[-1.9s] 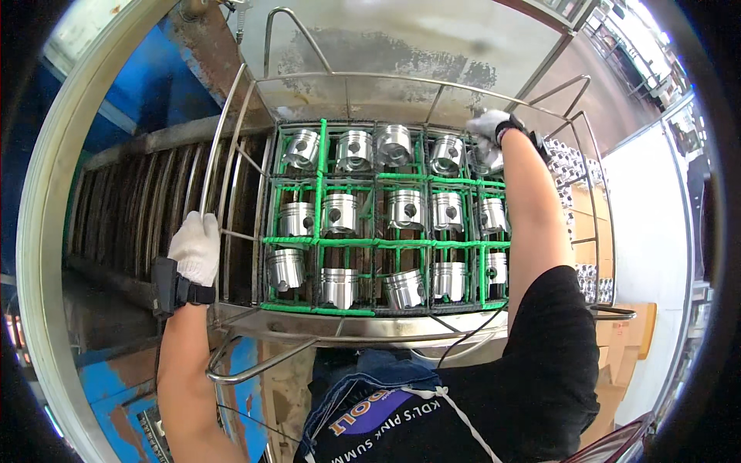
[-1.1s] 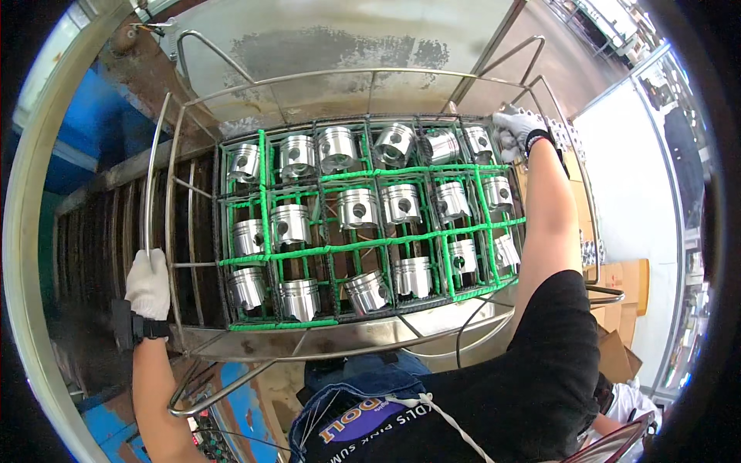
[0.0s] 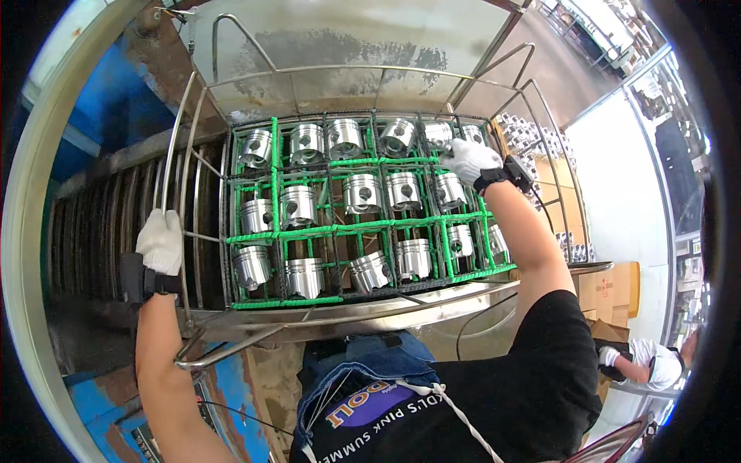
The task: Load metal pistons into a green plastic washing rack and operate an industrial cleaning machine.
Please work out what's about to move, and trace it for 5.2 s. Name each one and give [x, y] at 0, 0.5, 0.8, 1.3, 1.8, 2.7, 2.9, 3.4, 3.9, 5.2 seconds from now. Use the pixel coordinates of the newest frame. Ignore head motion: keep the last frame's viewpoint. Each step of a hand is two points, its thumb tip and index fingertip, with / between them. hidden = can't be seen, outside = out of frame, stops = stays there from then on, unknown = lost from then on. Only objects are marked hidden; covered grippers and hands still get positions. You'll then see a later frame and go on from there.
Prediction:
steel wire basket with green rack: [365, 208] [360, 202] [356, 202] [358, 204] [363, 200] [361, 200] [358, 198] [358, 203] [359, 201] [399, 196]
metal air blow gun: [449, 147] [368, 186] [317, 188] [260, 201] [377, 241] [365, 236] [285, 279] [393, 368] [430, 328] [500, 305]
silver metal piston: [499, 240] [499, 240] [499, 240] [499, 240] [499, 240] [499, 240] [499, 240] [499, 240] [499, 240] [485, 232]
left hand: [168, 210]/[163, 223] [175, 203]/[172, 216] [179, 200]/[177, 215] [182, 201]/[181, 208] [181, 196]/[179, 203] [184, 190]/[182, 198] [182, 187]/[178, 193] [187, 194]/[184, 199] [179, 195]/[177, 202] [502, 241]/[493, 234]
right hand: [441, 158]/[451, 153] [382, 192]/[383, 182] [332, 198]/[332, 184] [275, 212]/[270, 202] [390, 249]/[391, 244] [384, 258]/[384, 241] [312, 300]/[315, 281] [394, 374]/[385, 360] [420, 341]/[423, 328] [503, 315]/[499, 307]

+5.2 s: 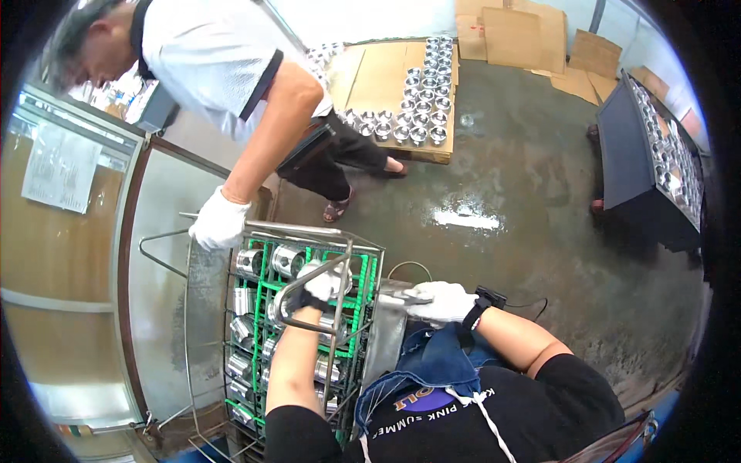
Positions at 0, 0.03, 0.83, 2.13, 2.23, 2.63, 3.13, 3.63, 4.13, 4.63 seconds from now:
metal air blow gun: [405, 297] [411, 291] [401, 290] [376, 307] [368, 294] [354, 302] [377, 281] [340, 309] [334, 313] [430, 340]
silver metal piston: [278, 310] [278, 310] [278, 310] [281, 308] [290, 304] stops
silver metal piston: [287, 262] [287, 262] [287, 262] [287, 262] [287, 262] [287, 262] [303, 259] [294, 265] stops
silver metal piston: [271, 350] [271, 350] [271, 350] [271, 350] [271, 350] [275, 349] [280, 348] [285, 347] [295, 346] [283, 346]
left hand: [345, 262]/[341, 261] [343, 262]/[338, 261] [319, 284]/[302, 267] [296, 306]/[270, 294] [296, 298]/[276, 292] [279, 296]/[269, 294] [293, 257]/[292, 257] [296, 347]/[267, 331] [282, 344]/[269, 337] [360, 371]/[335, 347]
right hand: [414, 306]/[414, 290] [414, 304]/[412, 286] [400, 305]/[405, 292] [374, 322]/[367, 308] [366, 312]/[363, 301] [349, 308]/[346, 308] [372, 297]/[371, 288] [341, 328]/[340, 323] [335, 334]/[335, 324] [432, 355]/[435, 349]

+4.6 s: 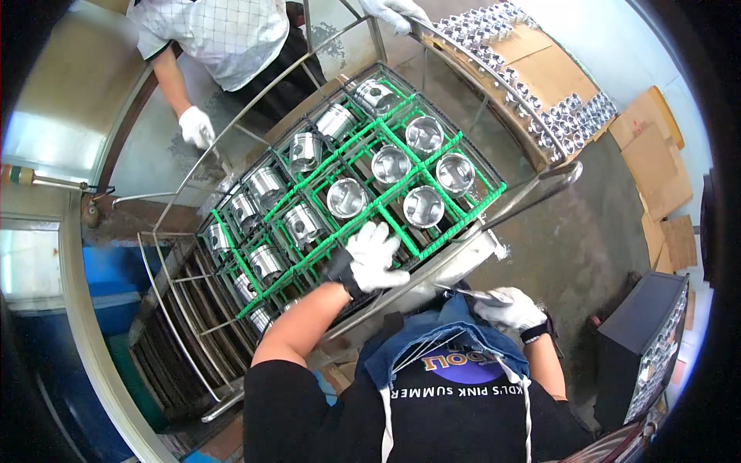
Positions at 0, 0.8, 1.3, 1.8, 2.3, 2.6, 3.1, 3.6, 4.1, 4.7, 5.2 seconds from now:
metal air blow gun: [486, 297] [431, 278] [381, 264] [421, 282] [423, 280] [420, 290] [438, 282] [489, 293] [485, 265] [476, 249] [462, 253]
silver metal piston: [265, 185] [265, 185] [265, 185] [265, 185] [265, 185] [265, 185] [266, 184] [273, 183] [405, 171] [429, 159] [429, 159]
silver metal piston: [306, 152] [306, 152] [306, 152] [306, 152] [306, 152] [306, 152] [306, 152] [306, 152] [306, 152] [310, 149] [326, 164]
left hand: [401, 278]/[394, 238] [314, 238]/[308, 208] [290, 209]/[287, 207] [376, 291]/[338, 251] [338, 270]/[333, 251] [327, 271]/[336, 258] [276, 200]/[256, 179] [263, 174]/[266, 166] [394, 157]/[397, 152] [288, 152]/[304, 145] [301, 147]/[321, 143]
right hand: [480, 311]/[481, 308] [422, 289]/[421, 279] [378, 284]/[385, 284] [413, 293]/[411, 285] [415, 298]/[420, 296] [420, 307]/[418, 301] [430, 297]/[433, 288] [475, 322]/[470, 307] [467, 280]/[474, 274] [465, 262]/[470, 253] [450, 266]/[458, 255]

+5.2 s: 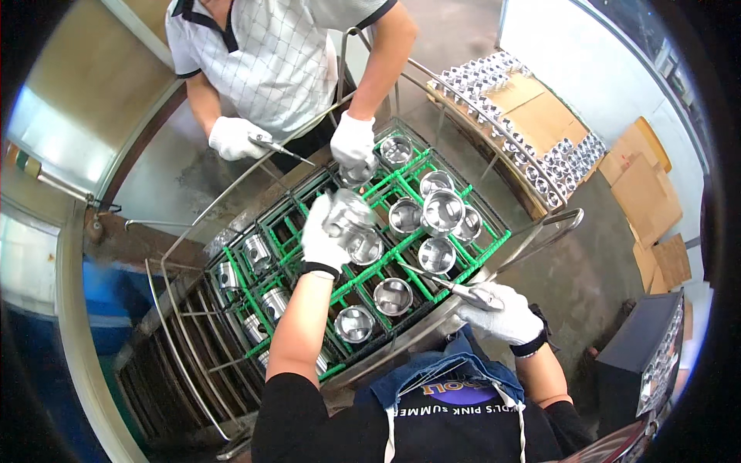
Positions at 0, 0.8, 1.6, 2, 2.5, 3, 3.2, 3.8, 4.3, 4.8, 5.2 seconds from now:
metal air blow gun: [475, 295] [478, 294] [430, 312] [467, 291] [457, 297] [399, 327] [383, 323] [422, 332] [404, 348] [426, 314] [429, 308]
silver metal piston: [347, 215] [390, 237] stops
silver metal piston: [257, 251] [253, 256] [329, 261] [347, 274] stops
silver metal piston: [276, 304] hidden hidden hidden [278, 307] [294, 281] [300, 288] [306, 285] stops
left hand: [323, 197]/[341, 195] [237, 254]/[250, 246] [334, 249]/[336, 253] [314, 256]/[298, 253] [290, 303]/[260, 290] [272, 264]/[282, 267] [272, 271]/[278, 272] [322, 361]/[304, 328] [270, 327]/[266, 326] [246, 329]/[243, 334] [244, 304]/[240, 307]
right hand: [465, 307]/[471, 297] [469, 311]/[474, 299] [426, 329]/[429, 311] [454, 314]/[460, 300] [447, 316]/[455, 304] [399, 341]/[399, 315] [388, 337]/[390, 313] [426, 350]/[433, 337] [405, 367]/[414, 354] [424, 328]/[431, 320] [423, 322]/[434, 317]

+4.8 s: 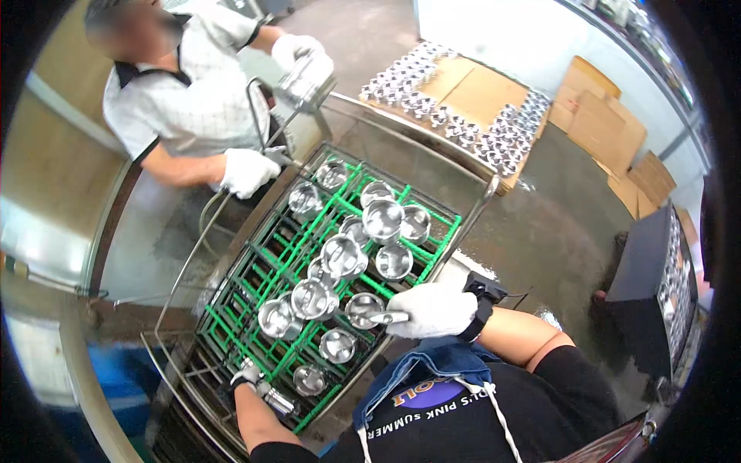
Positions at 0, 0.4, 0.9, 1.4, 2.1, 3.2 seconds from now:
metal air blow gun: [390, 317] [391, 311] [379, 336] [397, 328] [413, 318] [471, 280]
silver metal piston: [249, 369] [244, 359] [244, 351] [297, 348] stops
silver metal piston: [280, 402] [280, 402] hidden hidden [279, 396] [348, 293]
left hand: [253, 371]/[251, 376] [243, 347]/[241, 352] [236, 335]/[243, 338] [279, 333]/[281, 337] [288, 399]/[285, 403] [357, 293]/[351, 270]
right hand: [390, 330]/[398, 321] [387, 325]/[401, 318] [382, 363]/[390, 352] [398, 348]/[400, 337] [411, 337]/[424, 329] [463, 304]/[463, 292]

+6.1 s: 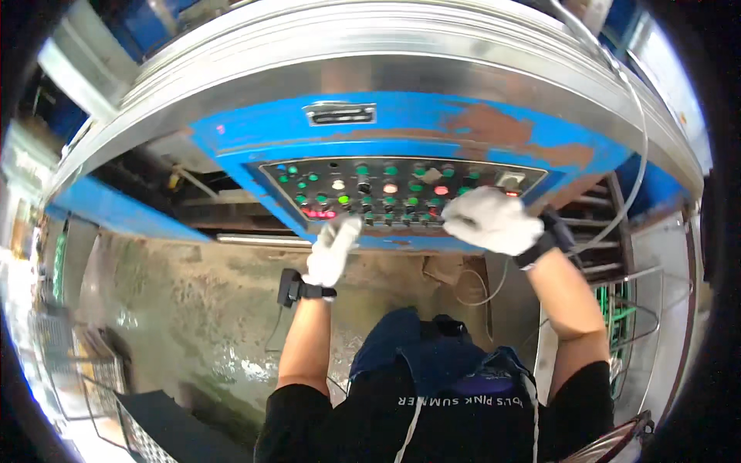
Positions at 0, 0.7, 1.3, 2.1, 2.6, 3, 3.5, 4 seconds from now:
silver metal piston: [598, 358] [598, 358] [598, 358] [598, 358] [601, 356] [604, 341] [597, 339] [591, 323]
silver metal piston: [571, 338] [571, 338] [571, 338] [571, 338] [571, 338] [560, 351] [555, 355] [551, 341]
silver metal piston: hidden hidden [580, 421] [580, 421] [580, 421] [570, 412] [568, 410] [567, 399]
left hand: [353, 232]/[349, 224] [431, 257]/[431, 262] [543, 394]/[543, 390] [587, 362]/[586, 340] [605, 348]/[616, 343] [591, 359]/[592, 349] [585, 361]/[583, 352] [575, 346]/[578, 336]
right hand: [455, 222]/[457, 215] [442, 291]/[446, 292] [587, 425]/[592, 422] [566, 450]/[570, 450] [587, 441]/[585, 444] [566, 421]/[563, 425] [581, 403]/[592, 395] [596, 383]/[593, 383]

